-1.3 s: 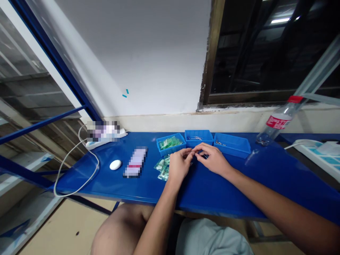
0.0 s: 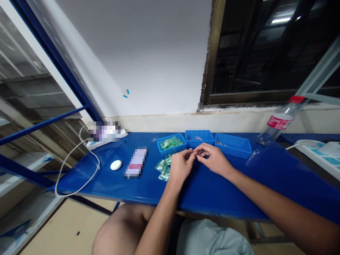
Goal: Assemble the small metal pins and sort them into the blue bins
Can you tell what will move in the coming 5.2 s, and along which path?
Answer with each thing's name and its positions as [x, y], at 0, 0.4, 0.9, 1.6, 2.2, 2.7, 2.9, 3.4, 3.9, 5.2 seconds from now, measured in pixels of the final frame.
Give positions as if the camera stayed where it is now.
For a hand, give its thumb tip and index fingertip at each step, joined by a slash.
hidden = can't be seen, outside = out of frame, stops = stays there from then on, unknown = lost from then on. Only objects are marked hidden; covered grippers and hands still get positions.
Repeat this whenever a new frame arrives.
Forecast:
small metal pin: [193, 151] [193, 153] [193, 151] [193, 153] [193, 151] [193, 153] [194, 153] [213, 139] hidden hidden
left hand: [196, 153]/[197, 153] [192, 157]/[195, 150] [195, 153]/[197, 155] [191, 157]/[194, 150] [196, 153]/[198, 154] [192, 157]/[195, 152] [191, 156]/[194, 151] [201, 164]/[203, 159] [192, 161]/[199, 159] [195, 154]/[193, 143]
right hand: [198, 155]/[194, 154] [195, 155]/[195, 152] [197, 155]/[194, 153] [195, 155]/[194, 153] [198, 155]/[194, 153] [195, 154]/[195, 152] [195, 155]/[195, 153] [213, 141]/[210, 139] [219, 142]/[218, 141] [195, 157]/[194, 154]

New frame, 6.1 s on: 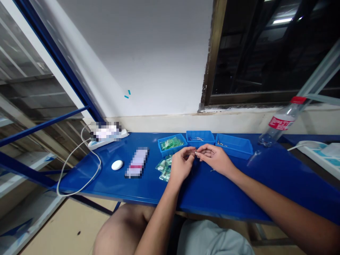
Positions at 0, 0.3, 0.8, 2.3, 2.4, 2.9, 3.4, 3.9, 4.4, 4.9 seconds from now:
small metal pin: [195, 152] [195, 152] [195, 151] [197, 152] [197, 152] [194, 154] [214, 141] hidden hidden hidden
left hand: [195, 155]/[197, 149] [193, 155]/[196, 149] [195, 151]/[195, 150] [198, 153]/[199, 155] [198, 154]/[200, 156] [194, 157]/[197, 153] [202, 163]/[203, 156] [197, 162]/[200, 160] [192, 158]/[196, 158] [192, 159]/[196, 157]
right hand: [197, 154]/[198, 152] [197, 154]/[197, 154] [199, 154]/[194, 151] [199, 154]/[195, 152] [199, 155]/[196, 154] [197, 155]/[197, 154] [214, 143]/[211, 141] [212, 144]/[211, 145] [199, 158]/[191, 157] [202, 157]/[194, 158]

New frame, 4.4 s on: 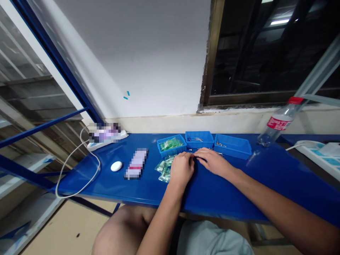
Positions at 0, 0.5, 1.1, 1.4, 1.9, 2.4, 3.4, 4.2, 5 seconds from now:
small metal pin: hidden [195, 156] [193, 154] [194, 155] [193, 153] [194, 153] [194, 153] [195, 154] [215, 143]
left hand: [191, 159]/[195, 158] [191, 159]/[195, 158] [196, 160]/[195, 147] [194, 159]/[195, 149] [192, 158]/[193, 147] [194, 157]/[195, 148] [194, 156]/[196, 153] [193, 158]/[196, 151] [207, 169]/[210, 165]
right hand: [198, 159]/[190, 158] [201, 157]/[193, 158] [197, 154]/[195, 152] [196, 155]/[193, 154] [195, 156]/[195, 153] [198, 157]/[194, 154] [198, 157]/[195, 155] [197, 157]/[194, 153] [216, 142]/[217, 143]

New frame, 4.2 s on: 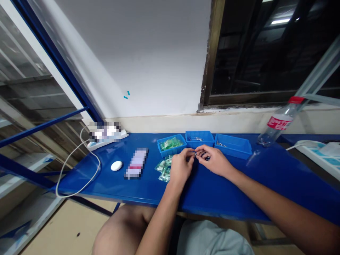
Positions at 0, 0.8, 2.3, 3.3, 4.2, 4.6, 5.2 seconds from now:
small metal pin: [195, 154] [216, 142] hidden hidden hidden hidden hidden
small metal pin: hidden hidden [195, 152] [194, 153] [195, 152] [196, 153] [204, 145]
left hand: [193, 157]/[196, 151] [207, 169]/[210, 164] [193, 154]/[196, 149] [194, 155]/[195, 149] [194, 154]/[193, 151] [196, 154]/[194, 146] [201, 162]/[201, 156]
right hand: [198, 156]/[194, 153] [216, 142]/[217, 143] [200, 157]/[194, 150] [198, 156]/[193, 154] [198, 153]/[196, 154] [198, 156]/[196, 158] [204, 144]/[203, 147]

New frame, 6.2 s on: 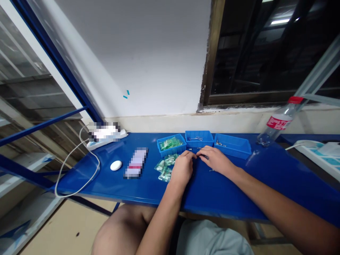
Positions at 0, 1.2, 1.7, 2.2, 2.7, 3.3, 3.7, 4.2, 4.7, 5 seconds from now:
small metal pin: hidden [195, 153] [194, 150] [193, 152] [195, 150] [193, 153] [194, 154] [195, 151] [199, 146] [203, 137]
left hand: [189, 160]/[198, 159] [195, 155]/[197, 148] [194, 153]/[195, 148] [194, 153]/[194, 150] [195, 153]/[196, 152] [193, 156]/[192, 143] [194, 157]/[194, 144] [195, 152]/[191, 143] [197, 158]/[199, 153] [196, 162]/[200, 158]
right hand: [201, 156]/[194, 158] [196, 152]/[197, 151] [197, 156]/[194, 150] [197, 158]/[193, 154] [197, 158]/[194, 151] [196, 156]/[194, 155] [197, 154]/[196, 155] [196, 155]/[194, 156] [199, 147]/[199, 150] [202, 141]/[201, 146]

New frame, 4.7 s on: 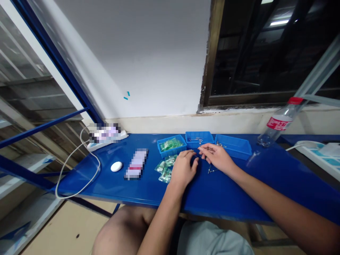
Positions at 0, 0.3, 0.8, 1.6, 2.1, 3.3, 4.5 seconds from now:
small metal pin: [200, 147] [203, 138] hidden hidden hidden hidden hidden
left hand: [197, 159]/[199, 154] [196, 163]/[200, 159] [189, 158]/[195, 157] [192, 159]/[195, 157] [198, 155]/[199, 151] [191, 156]/[194, 152] [191, 157]/[196, 154]
right hand: [199, 148]/[199, 151] [202, 142]/[202, 147] [197, 159]/[191, 159] [201, 156]/[197, 155] [199, 156]/[195, 155] [198, 157]/[192, 150] [198, 155]/[196, 155]

